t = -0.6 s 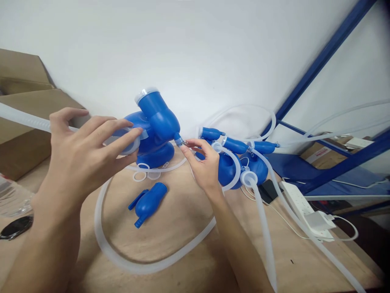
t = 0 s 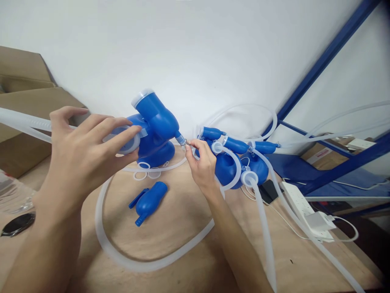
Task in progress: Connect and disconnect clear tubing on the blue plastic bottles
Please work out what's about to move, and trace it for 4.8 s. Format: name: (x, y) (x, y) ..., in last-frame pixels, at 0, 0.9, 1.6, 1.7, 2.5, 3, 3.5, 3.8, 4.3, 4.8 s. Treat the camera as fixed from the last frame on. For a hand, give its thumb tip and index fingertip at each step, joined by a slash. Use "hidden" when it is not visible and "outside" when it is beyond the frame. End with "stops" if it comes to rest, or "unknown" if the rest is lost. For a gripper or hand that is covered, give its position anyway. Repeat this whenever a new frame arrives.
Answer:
blue plastic bottle with handle: (146, 140) (147, 157) (158, 172) (165, 177) (173, 184) (168, 183) (167, 181) (166, 180) (164, 174) (165, 173)
blue funnel cup with hook: (158, 116) (154, 126) (168, 136) (174, 141) (174, 151) (170, 151) (170, 152) (169, 152) (168, 146) (168, 147)
clear corrugated tube: (21, 120) outside (27, 133) (53, 132) (67, 130) (56, 126) (43, 130) (47, 123) (26, 118) (27, 119)
white plastic ring: (142, 97) (138, 105) (150, 125) (155, 131) hidden hidden hidden hidden hidden hidden
translucent lid with tab: (141, 94) (137, 104) hidden hidden hidden hidden hidden hidden hidden hidden
left hand: (133, 139)/(141, 132) (136, 147)/(135, 131) (146, 147)/(145, 141) (151, 150)/(150, 144) (156, 151)/(164, 139) (170, 163)/(176, 138) (170, 161)/(175, 143) (169, 160)/(175, 142) (165, 154)/(175, 140) (167, 154)/(175, 141)
right hand: (188, 147)/(185, 144) (162, 146)/(174, 127) (179, 151)/(185, 132) (183, 153)/(187, 135) (181, 159)/(185, 143) (177, 161)/(178, 144) (179, 160)/(180, 148) (178, 160)/(180, 150) stops

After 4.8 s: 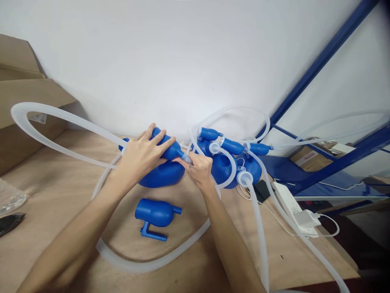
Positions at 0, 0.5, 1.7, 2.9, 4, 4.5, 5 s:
blue plastic bottle with handle: (163, 173) (170, 179) stops
blue funnel cup with hook: (167, 146) (170, 153) (169, 157) (168, 153) (172, 150) (173, 149) (169, 147)
clear corrugated tube: (17, 112) (11, 143) (37, 136) (51, 134) (22, 141) stops
left hand: (166, 154)/(175, 140) (169, 161)/(173, 143) (159, 139)/(156, 151) (163, 140)/(154, 150) (164, 165)/(154, 164) (160, 160)/(149, 165) (155, 159)/(147, 166)
right hand: (174, 159)/(181, 151) (173, 156)/(182, 149) (175, 163)/(172, 149) (183, 152)/(175, 146) unknown

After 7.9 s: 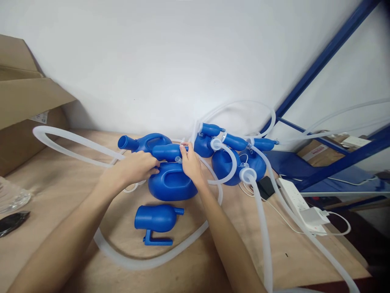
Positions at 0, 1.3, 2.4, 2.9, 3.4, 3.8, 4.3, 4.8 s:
blue plastic bottle with handle: (172, 183) hidden (173, 184) (173, 183) (175, 184) (175, 184) (175, 184) (180, 187)
blue funnel cup with hook: (168, 152) hidden (170, 154) (170, 152) (171, 148) (178, 137) (166, 155) (172, 170)
clear corrugated tube: hidden (34, 126) (42, 145) (29, 171) (73, 151) (106, 137) stops
white plastic ring: hidden (140, 165) (135, 164) (124, 178) (122, 187) stops

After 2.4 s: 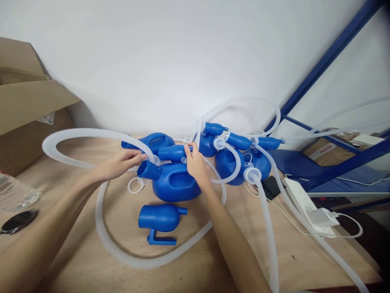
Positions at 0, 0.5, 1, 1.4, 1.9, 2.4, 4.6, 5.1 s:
blue plastic bottle with handle: (176, 183) (176, 183) (178, 183) (178, 183) (178, 183) (183, 186) (79, 142) (61, 142)
blue funnel cup with hook: (172, 153) (173, 151) (173, 147) (180, 136) (169, 155) (175, 170) (71, 117) (72, 116)
clear corrugated tube: (48, 146) (36, 171) (78, 151) (110, 137) stops
blue plastic bottle with handle: (155, 144) (155, 144) (155, 144) (155, 144) (155, 144) (155, 144) (155, 144) (146, 145)
blue funnel cup with hook: (160, 218) (160, 218) (160, 218) (160, 218) (160, 218) (160, 218) (170, 145) (162, 113)
white plastic ring: (138, 164) (128, 178) (121, 189) stops
left hand: (149, 155)/(135, 165) (137, 174)/(122, 177) unknown
right hand: (187, 144)/(184, 147) (187, 144)/(184, 145) (193, 139)/(186, 142) (201, 132)/(194, 127) (187, 145)/(179, 140) (187, 177)/(186, 167) (177, 153)/(176, 138) (162, 119)/(170, 109)

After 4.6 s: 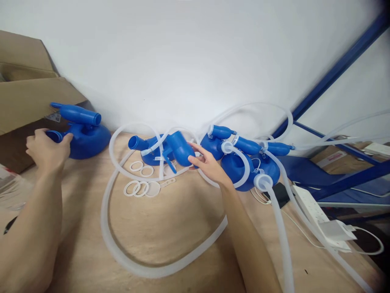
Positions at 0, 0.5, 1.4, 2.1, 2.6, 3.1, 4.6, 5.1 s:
blue plastic bottle with handle: (87, 141) (75, 139) stops
clear corrugated tube: (114, 138) (114, 138) (114, 138) (132, 94) (172, 115) (147, 120) hidden (110, 95)
blue plastic bottle with handle: (155, 152) (158, 148) (152, 144) (136, 151) (119, 146) (104, 129) (121, 138) (124, 139)
blue funnel cup with hook: (180, 148) (171, 115) (159, 116) (151, 120) (138, 103) (91, 96) (115, 116) (113, 116)
left hand: (75, 136)/(52, 127) (142, 135)/(137, 128) (151, 138)/(145, 131) (143, 134)/(138, 118) (102, 122)/(91, 97) (85, 119)/(63, 106) (106, 134)/(91, 124) (96, 108)/(102, 106)
right hand: (187, 157)/(186, 140) (170, 121)/(179, 111) (159, 134)/(183, 105) (176, 117)/(177, 109) (180, 124)/(182, 121) (195, 130)/(199, 128) (236, 124)/(234, 106) (224, 128)/(232, 114)

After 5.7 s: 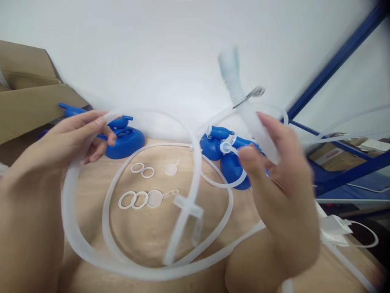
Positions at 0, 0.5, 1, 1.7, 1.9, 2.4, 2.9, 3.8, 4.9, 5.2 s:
clear corrugated tube: (73, 232) (95, 237) (126, 234) (132, 239) (131, 240) (148, 250) stops
blue bottle with capped funnel: (212, 145) (212, 145) (212, 145) (212, 145) (212, 145) (212, 145) (211, 146) (200, 154) (205, 164) (206, 164)
clear corrugated tube: (262, 103) (262, 103) (262, 103) (235, 98) (218, 103) (237, 111) (242, 104) (249, 62) (281, 93) (301, 76)
left hand: (112, 121)/(114, 126) (136, 149)/(131, 152) (140, 147)/(138, 145) (137, 148)/(134, 149) (138, 149)/(133, 147) (162, 160)/(161, 156) (180, 183)/(180, 167) (187, 156)/(183, 135) (202, 140)/(200, 139) (196, 137)/(199, 135)
right hand: (229, 149)/(249, 117) (196, 176)/(199, 179) (192, 172)/(197, 172) (201, 140)/(190, 128) (186, 147)/(173, 138) (190, 169)/(182, 156) (211, 148)/(222, 135) (214, 165)/(218, 143) (207, 159)/(208, 141) (208, 158)/(209, 141)

